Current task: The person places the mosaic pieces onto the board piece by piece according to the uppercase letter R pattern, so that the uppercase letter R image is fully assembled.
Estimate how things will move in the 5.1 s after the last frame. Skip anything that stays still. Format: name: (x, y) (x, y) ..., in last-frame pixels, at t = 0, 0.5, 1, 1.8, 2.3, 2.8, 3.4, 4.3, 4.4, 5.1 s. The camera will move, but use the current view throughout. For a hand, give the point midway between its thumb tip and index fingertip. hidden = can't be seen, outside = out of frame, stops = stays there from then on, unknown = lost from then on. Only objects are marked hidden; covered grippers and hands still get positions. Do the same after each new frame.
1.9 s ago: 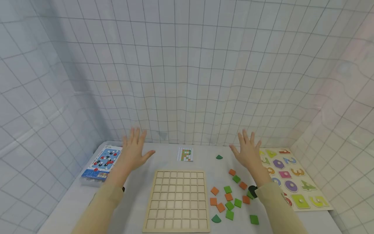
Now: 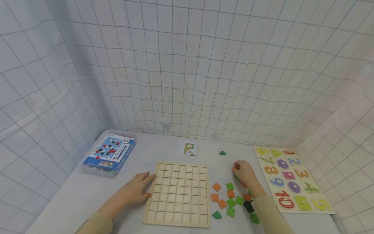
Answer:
orange square tile: (236, 167) (235, 166) (226, 163) (170, 172) (168, 172) (169, 172) (174, 173) stops
right hand: (227, 168) (228, 168) (220, 163) (164, 171) (162, 172) (162, 171) (168, 172) (170, 172) (172, 171) (228, 170)

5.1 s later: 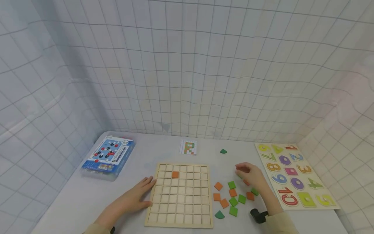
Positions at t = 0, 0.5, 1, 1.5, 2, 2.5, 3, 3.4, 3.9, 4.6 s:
green square tile: (241, 174) (241, 174) (241, 174) (240, 173) (241, 174) (228, 170) (190, 175) (178, 179) (174, 180) (174, 182)
right hand: (229, 169) (236, 168) (235, 171) (234, 173) (235, 174) (221, 171) (184, 175) (173, 179) (169, 180) (168, 181)

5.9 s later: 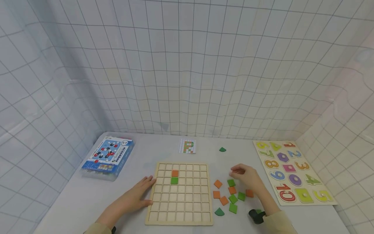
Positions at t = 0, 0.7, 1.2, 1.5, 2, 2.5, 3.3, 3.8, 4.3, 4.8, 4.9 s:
orange square tile: (247, 179) (247, 179) (246, 178) (246, 178) (245, 177) (214, 178) (175, 185) (173, 188) stops
right hand: (224, 172) (238, 172) (240, 177) (240, 179) (239, 177) (207, 177) (170, 184) (168, 187) (168, 187) (174, 184) (179, 182)

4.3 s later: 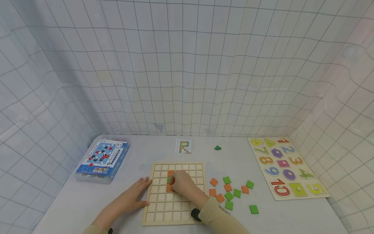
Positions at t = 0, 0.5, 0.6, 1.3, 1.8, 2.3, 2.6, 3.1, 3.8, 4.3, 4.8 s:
green square tile: (250, 185) (250, 185) (250, 185) (250, 185) (250, 185) (250, 185) (249, 184) (249, 183) (246, 180) (220, 175) (189, 180)
right hand: (165, 187) (170, 184) (175, 182) (218, 172) (241, 171) (243, 176) (243, 181) (243, 183) (239, 180) (213, 174) (183, 179)

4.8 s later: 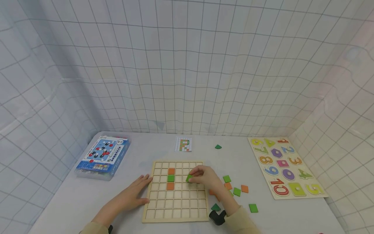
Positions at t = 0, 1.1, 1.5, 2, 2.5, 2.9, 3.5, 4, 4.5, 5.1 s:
green square tile: (189, 178) (169, 194) stops
orange square tile: (245, 189) (245, 189) (245, 189) (245, 189) (245, 189) (245, 189) (245, 189) (245, 189) (245, 189) (237, 184)
right hand: (183, 178) (164, 194) (163, 194) (167, 191) (200, 179) (228, 177) (237, 180) (238, 188) (239, 190) (232, 184)

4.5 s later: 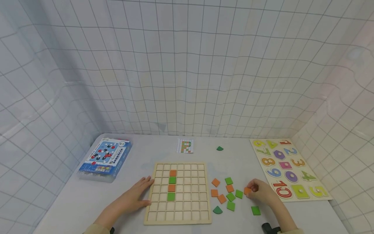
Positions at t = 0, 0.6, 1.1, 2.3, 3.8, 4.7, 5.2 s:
orange square tile: (247, 191) (239, 186) (208, 184) (170, 203) stops
right hand: (241, 192) (233, 186) (202, 183) (165, 203) (210, 185) (232, 186) (232, 192)

